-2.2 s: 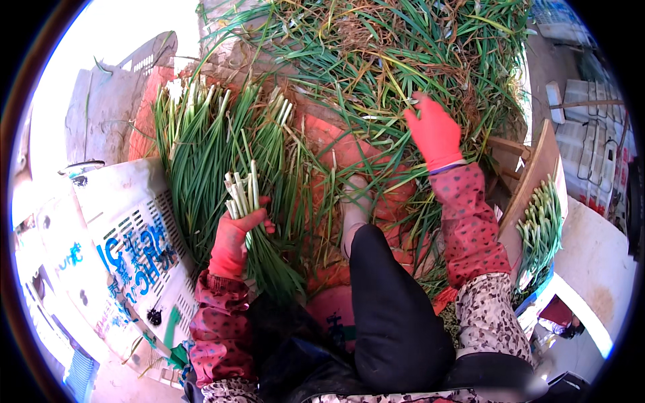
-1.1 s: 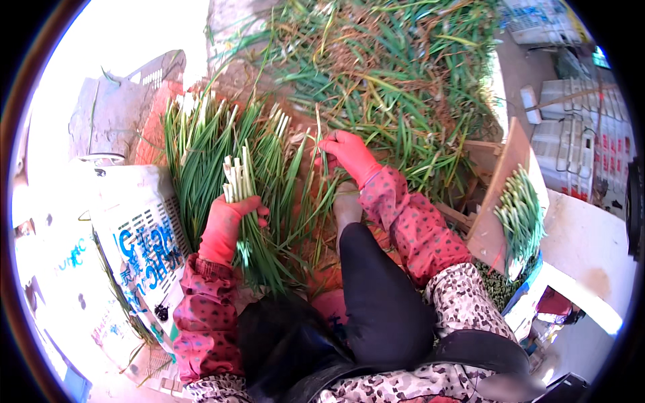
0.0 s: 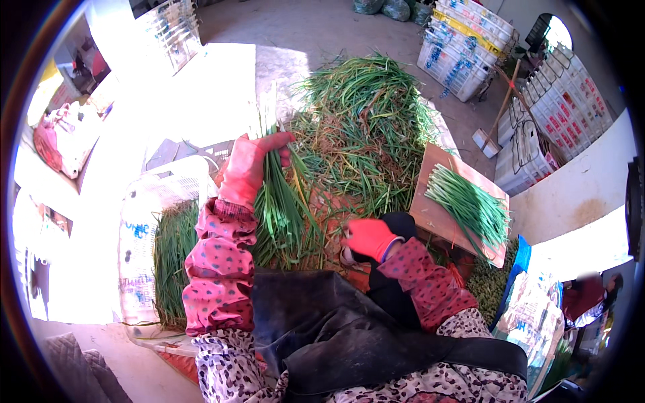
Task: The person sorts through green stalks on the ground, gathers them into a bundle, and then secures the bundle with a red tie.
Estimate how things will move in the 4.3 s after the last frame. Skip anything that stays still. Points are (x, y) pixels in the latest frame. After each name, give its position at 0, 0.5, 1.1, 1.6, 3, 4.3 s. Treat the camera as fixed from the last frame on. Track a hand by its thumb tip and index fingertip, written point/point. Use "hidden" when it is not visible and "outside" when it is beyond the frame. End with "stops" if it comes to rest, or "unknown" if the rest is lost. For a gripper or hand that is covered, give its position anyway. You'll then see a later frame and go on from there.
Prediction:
thick bundle of green stalks: (275, 176) (340, 230) (334, 251) (337, 260) (346, 207) (387, 245)
left hand: (284, 138)/(288, 143) (348, 196)/(353, 188) (342, 224)/(348, 215) (344, 222)/(350, 221) (270, 136)/(283, 132) (352, 206)/(349, 194)
right hand: (344, 240)/(346, 229) (354, 205)/(355, 206) (342, 204)/(342, 208) (333, 188)/(322, 181) (341, 221)/(329, 212) (397, 272)/(379, 278)

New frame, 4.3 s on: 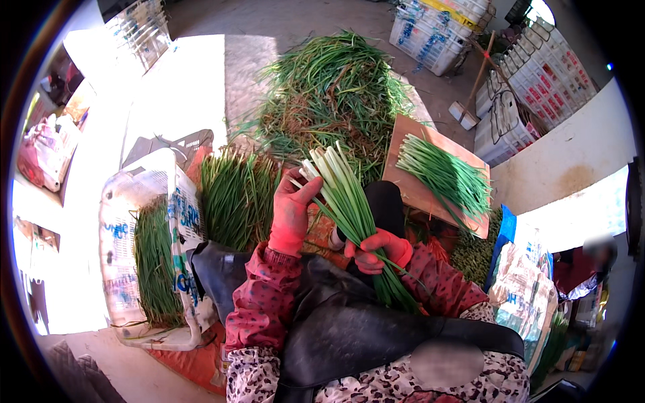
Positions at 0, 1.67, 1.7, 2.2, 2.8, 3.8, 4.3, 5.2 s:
thick bundle of green stalks: (356, 217) (359, 218) (357, 221) (363, 218) (365, 218) (370, 217) (341, 205) (227, 285)
left hand: (316, 178)/(315, 166) (337, 197)/(333, 202) (336, 196)/(334, 203) (331, 198)/(331, 209) (328, 198)/(330, 200) (282, 176)/(292, 176) (306, 172)/(325, 164) (165, 303)/(163, 294)
right hand: (368, 245)/(351, 253) (362, 258)/(349, 251) (361, 258)/(349, 251) (368, 252)/(352, 253) (371, 251)/(355, 253) (380, 255)/(365, 258) (362, 226)/(360, 203) (301, 256)/(285, 238)

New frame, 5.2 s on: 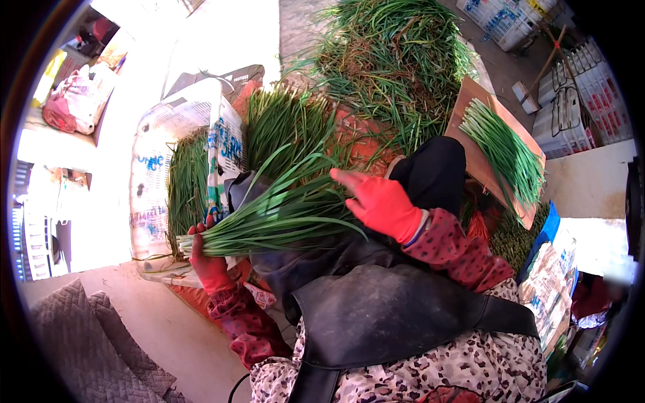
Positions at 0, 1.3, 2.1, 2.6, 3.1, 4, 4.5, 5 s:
thick bundle of green stalks: (264, 222) (266, 226) (267, 235) (275, 228) (275, 227) (257, 226) (256, 213) (259, 244)
left hand: (193, 236)/(193, 226) (200, 251)/(200, 241) (212, 262)/(214, 252) (215, 265)/(217, 255) (219, 267)/(220, 258) (198, 254)/(196, 245) (175, 223)/(182, 225) (144, 290)/(173, 296)
right hand: (352, 201)/(338, 179) (361, 135)/(352, 126) (308, 187)/(299, 180) (328, 144)/(332, 145) (320, 201)/(326, 194) (304, 231)/(318, 224) (324, 164)/(313, 154) (288, 129)/(282, 133)

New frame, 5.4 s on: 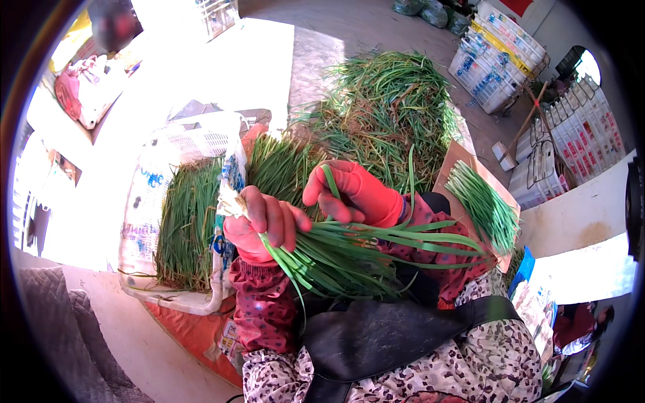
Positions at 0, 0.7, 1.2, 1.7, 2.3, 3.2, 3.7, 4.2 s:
thick bundle of green stalks: (328, 250) (256, 212) (248, 218) (286, 157) (515, 199) (480, 201) (480, 192) (480, 199)
left hand: (244, 225)/(258, 228) (181, 183)/(184, 173) (162, 183)/(165, 181) (203, 59)/(215, 55) (498, 145)/(498, 144) (457, 180)/(460, 155) (449, 196)/(456, 171) (303, 183)/(300, 185)
right hand: (327, 165)/(316, 197) (322, 234)/(319, 200) (379, 232)/(377, 219) (357, 261)/(353, 254) (440, 216)/(444, 179) (478, 212)/(482, 196) (477, 209)/(483, 190) (371, 173)/(368, 172)

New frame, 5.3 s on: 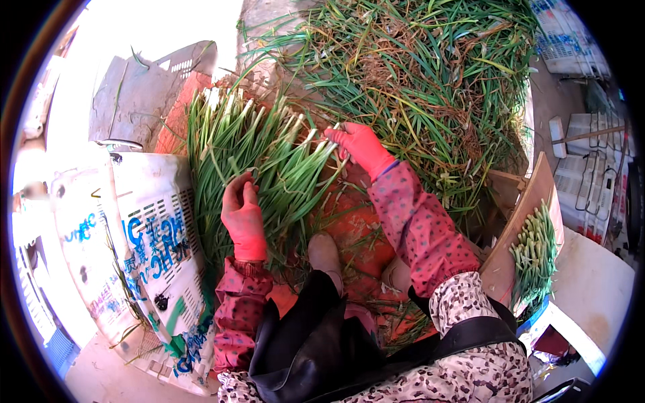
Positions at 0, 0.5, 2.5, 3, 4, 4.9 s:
small bunch of green stalks: (307, 171) (316, 177) (321, 204) (329, 234) (288, 185) (226, 159)
left hand: (252, 183)/(248, 174) (325, 187)/(318, 173) (330, 203)/(329, 200) (347, 221)/(349, 221) (308, 163)/(311, 154) (207, 144)/(214, 133)
right hand: (328, 135)/(331, 142) (329, 131)/(327, 141) (389, 153)/(387, 147) (338, 169)/(343, 177) (365, 137)/(368, 138) (385, 216)/(388, 211)

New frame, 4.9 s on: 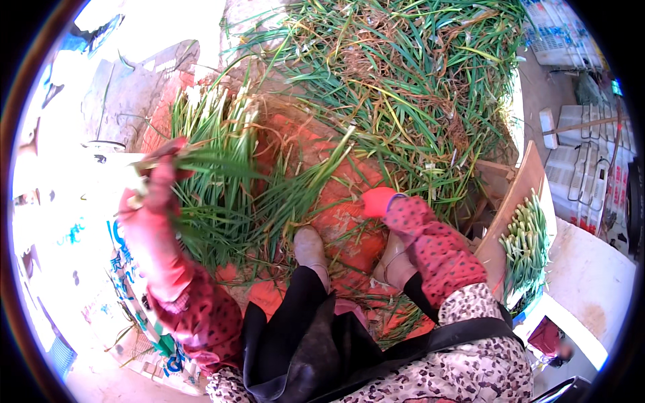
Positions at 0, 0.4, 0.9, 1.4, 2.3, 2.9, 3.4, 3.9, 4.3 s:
small bunch of green stalks: (186, 166) (243, 211) (216, 225) (284, 208) (279, 205) (284, 200) (290, 206) (309, 211) (314, 212)
left hand: (167, 154)/(174, 142) (225, 163)/(241, 149) (216, 183)/(220, 181) (298, 181)/(300, 176) (294, 174)/(294, 166) (295, 180)/(302, 173) (309, 179)/(311, 175) (326, 178)/(329, 171) (338, 177)/(348, 166)
right hand: (361, 211)/(364, 206) (287, 157)/(272, 128) (364, 102)/(376, 102) (341, 155)/(335, 162) (317, 156)/(314, 157) (361, 133)/(362, 113) (304, 164)/(312, 162) (321, 170)/(331, 159) (369, 93)/(364, 72)

